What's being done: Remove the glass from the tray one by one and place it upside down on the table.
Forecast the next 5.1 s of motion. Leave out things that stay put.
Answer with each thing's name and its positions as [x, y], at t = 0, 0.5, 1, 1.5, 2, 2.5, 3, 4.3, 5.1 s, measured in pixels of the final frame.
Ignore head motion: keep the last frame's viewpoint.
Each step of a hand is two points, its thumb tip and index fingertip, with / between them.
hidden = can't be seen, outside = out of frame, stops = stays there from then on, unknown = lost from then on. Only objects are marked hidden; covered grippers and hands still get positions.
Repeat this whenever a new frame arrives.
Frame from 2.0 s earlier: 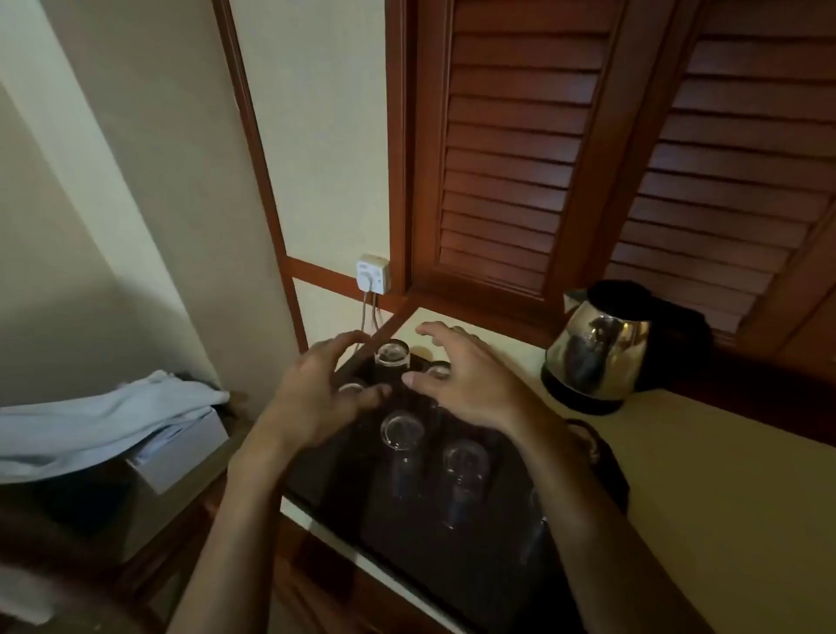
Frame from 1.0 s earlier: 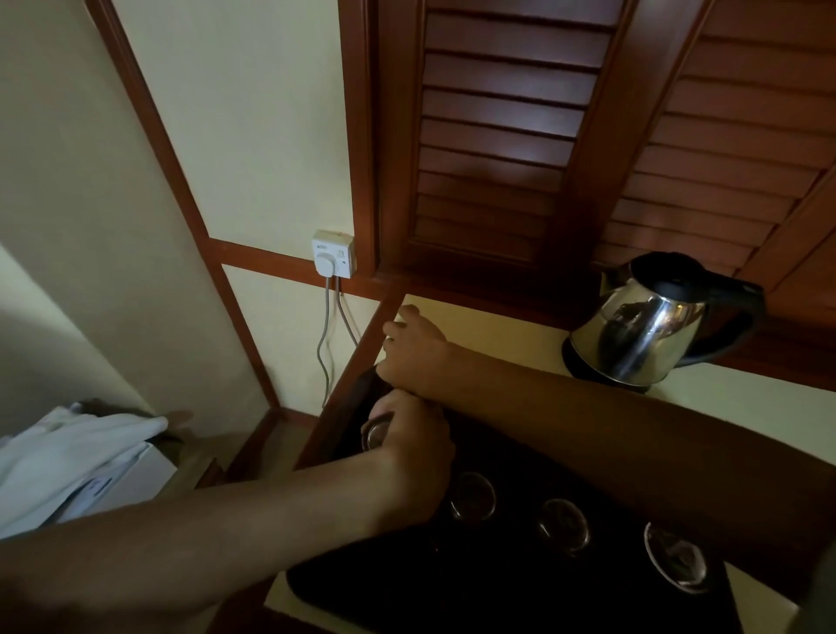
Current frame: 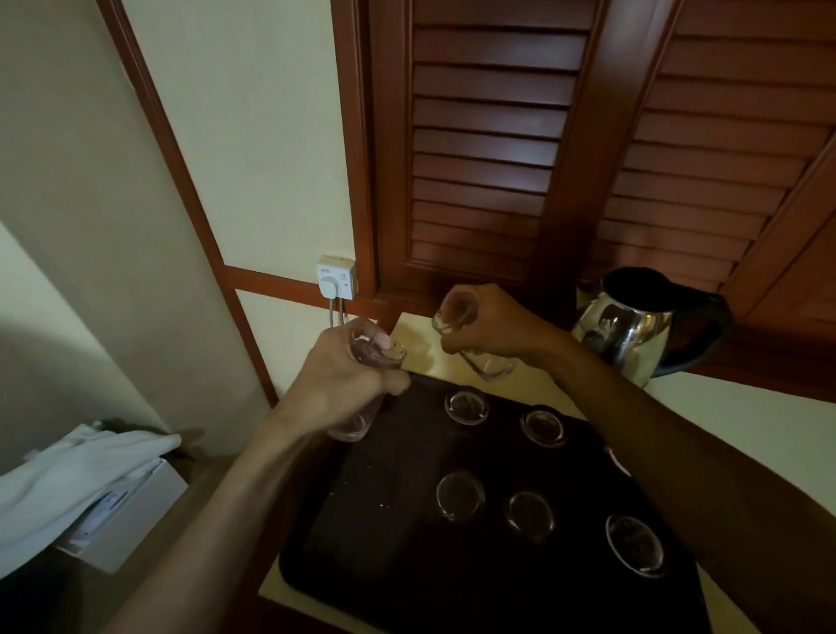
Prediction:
clear drinking glass: [366, 390] [694, 446] outside outside [815, 613] [831, 619] [813, 513] stops
clear drinking glass: [473, 337] [718, 380] [828, 487] [806, 504] [796, 507] [816, 510] [814, 519] stops
clear drinking glass: [457, 510] [457, 510] [457, 510] [457, 510] [457, 510] [457, 510] [457, 510] [436, 484] [397, 445]
clear drinking glass: [466, 418] [466, 418] [466, 418] [466, 418] [466, 418] [466, 418] [466, 418] [451, 407] [455, 380]
left hand: [401, 385]/[394, 351] [790, 466]/[756, 404] outside outside outside outside outside [464, 461]/[445, 453] unknown
right hand: [441, 351]/[443, 326] [685, 394]/[683, 356] [803, 506]/[804, 469] [793, 527]/[785, 483] [774, 521]/[775, 478] [813, 534]/[792, 439] outside [456, 423]/[424, 384] unknown

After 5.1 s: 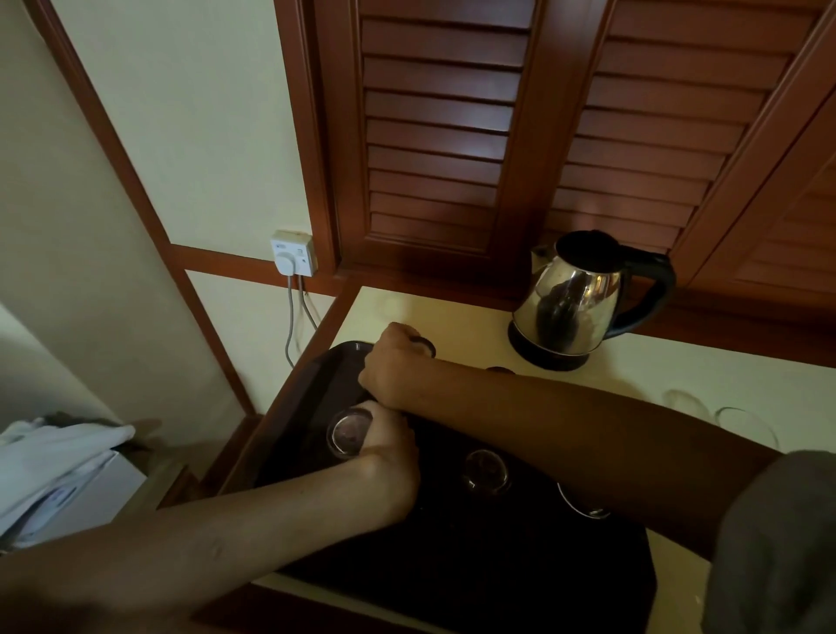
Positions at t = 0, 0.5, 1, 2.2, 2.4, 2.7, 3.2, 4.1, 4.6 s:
clear drinking glass: [351, 411] [326, 389] [373, 370] outside outside [827, 554] [811, 548] [793, 556] [793, 556]
clear drinking glass: [413, 349] [415, 333] [465, 319] outside outside [824, 455] [819, 461] [816, 467] [816, 467]

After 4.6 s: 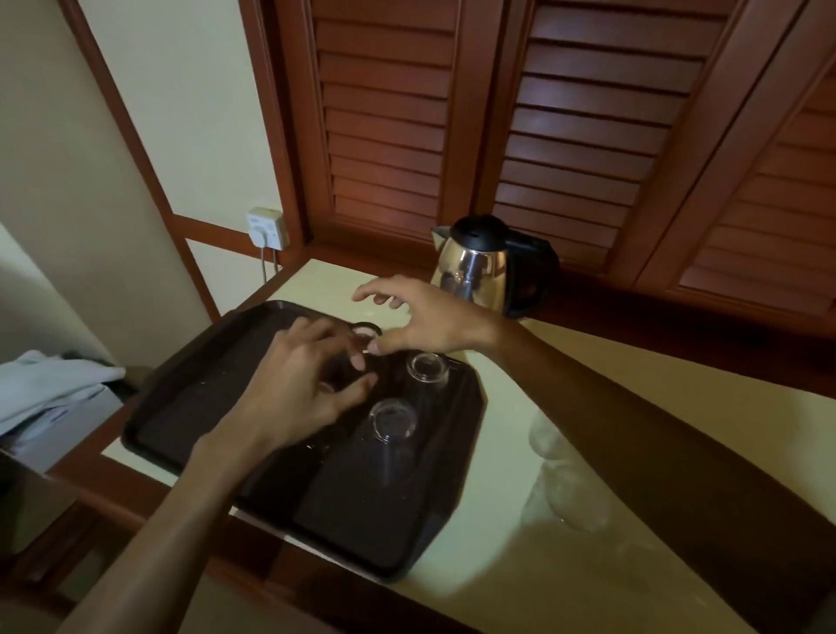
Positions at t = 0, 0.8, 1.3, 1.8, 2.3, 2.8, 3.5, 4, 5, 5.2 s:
clear drinking glass: [320, 408] [314, 375] [291, 375] [271, 359] [304, 313] [601, 368] outside [817, 590] [817, 593] [818, 598]
clear drinking glass: [366, 342] [346, 348] [366, 319] [389, 285] [432, 270] [682, 312] [811, 446] [766, 474] [757, 473] [756, 476]
left hand: [373, 377]/[363, 371] [289, 395]/[319, 370] [303, 399]/[324, 382] [286, 369]/[281, 343] [335, 320]/[339, 286] [647, 399]/[651, 352] outside outside/[823, 570] outside/[819, 547] outside
right hand: [371, 350]/[356, 300] [330, 350]/[327, 325] [344, 351]/[353, 339] [356, 293]/[369, 276] [401, 278]/[409, 238] [662, 336]/[670, 280] [809, 485]/[798, 425] [762, 508]/[761, 453] [788, 510]/[758, 419] outside/[824, 383]

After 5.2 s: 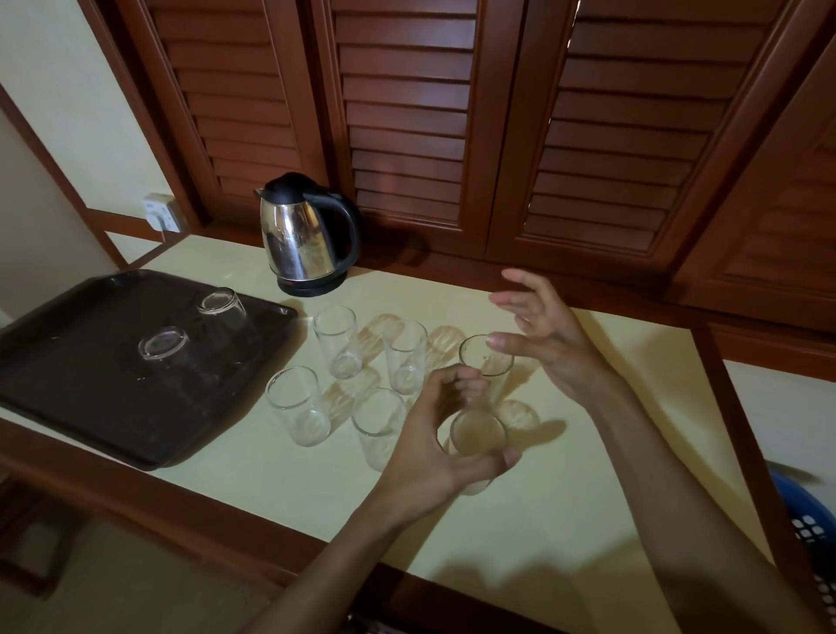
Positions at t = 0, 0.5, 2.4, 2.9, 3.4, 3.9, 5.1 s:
clear drinking glass: [176, 365] [176, 365] [135, 327] [109, 293] [81, 255] [147, 259] [594, 470]
clear drinking glass: [227, 320] [227, 320] [197, 315] [197, 275] [134, 234] [234, 232] [627, 393]
left hand: [511, 447]/[474, 377] [392, 345]/[382, 293] [110, 338]/[137, 307] [132, 292]/[130, 280] [117, 241]/[116, 232] [185, 255]/[191, 231] [621, 497]/[610, 460]
right hand: [489, 346]/[499, 279] [379, 276]/[396, 214] [204, 316]/[204, 302] [165, 281]/[203, 283] [116, 225]/[139, 213] [225, 231]/[254, 209] [576, 399]/[589, 367]

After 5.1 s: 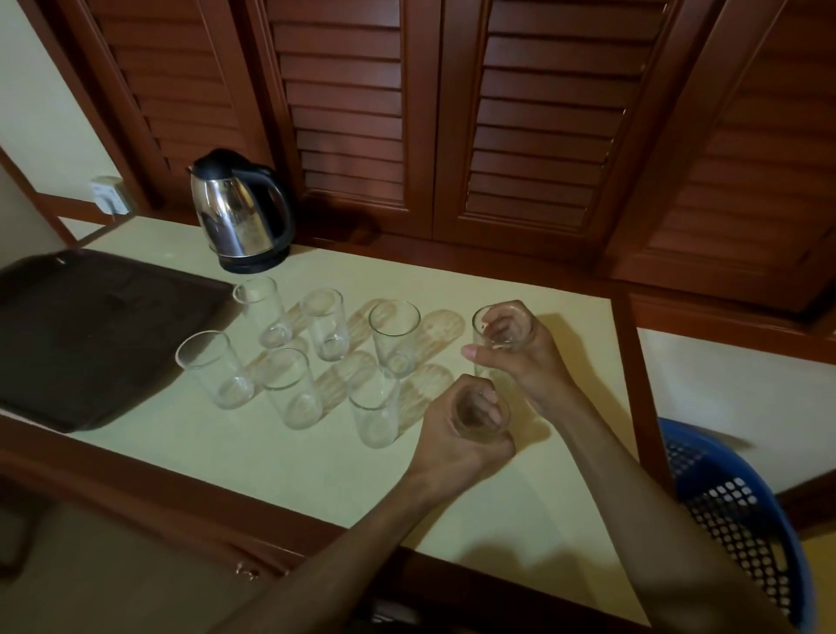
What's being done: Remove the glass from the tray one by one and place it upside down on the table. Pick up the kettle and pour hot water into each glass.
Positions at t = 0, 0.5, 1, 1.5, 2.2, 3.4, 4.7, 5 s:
clear drinking glass: [499, 342] [486, 353] [487, 349] [485, 359] stops
steel electric kettle with black handle: [235, 212] [235, 212] [235, 212] [235, 212] [235, 212] [219, 189] [160, 184] [184, 223]
left hand: [503, 441]/[493, 408] [514, 440]/[494, 418] [523, 449]/[492, 386] [420, 251]/[398, 217] [157, 143]/[161, 151] [160, 152]/[198, 169] [102, 186]/[171, 190] [121, 233]/[196, 234]
right hand: [465, 353]/[484, 326] [451, 368]/[472, 335] [452, 366]/[483, 300] [437, 239]/[469, 181] [194, 143]/[262, 139] [222, 132]/[243, 163] [145, 58]/[199, 158] [181, 93]/[242, 201]

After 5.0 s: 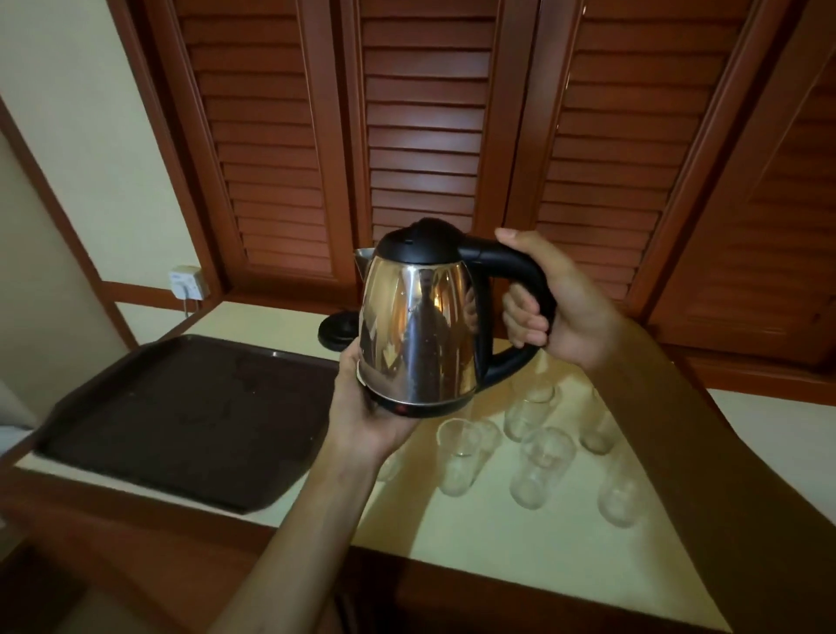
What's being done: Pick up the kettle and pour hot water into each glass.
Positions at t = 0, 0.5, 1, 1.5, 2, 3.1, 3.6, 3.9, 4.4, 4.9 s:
clear drinking glass: [387, 460] [387, 460] [387, 460] [379, 440] [366, 403] [361, 427] [363, 427] [368, 420] [385, 377] [379, 395]
steel electric kettle with black handle: [421, 320] [444, 342] [465, 356] [474, 371] [474, 376] hidden [506, 360] [503, 362] [484, 365] [480, 364]
left hand: [383, 331]/[419, 327] [396, 353]/[436, 352] [384, 409]/[384, 385] [396, 457]/[388, 440] [395, 418]/[376, 398] [386, 445]/[373, 428] [389, 445]/[376, 426] [394, 438]/[381, 419] [402, 390]/[393, 369] [399, 406]/[391, 384]
right hand: [495, 238]/[534, 309] [539, 257]/[576, 338] [548, 269]/[587, 336] [539, 279]/[580, 338] [500, 266]/[559, 314] unknown

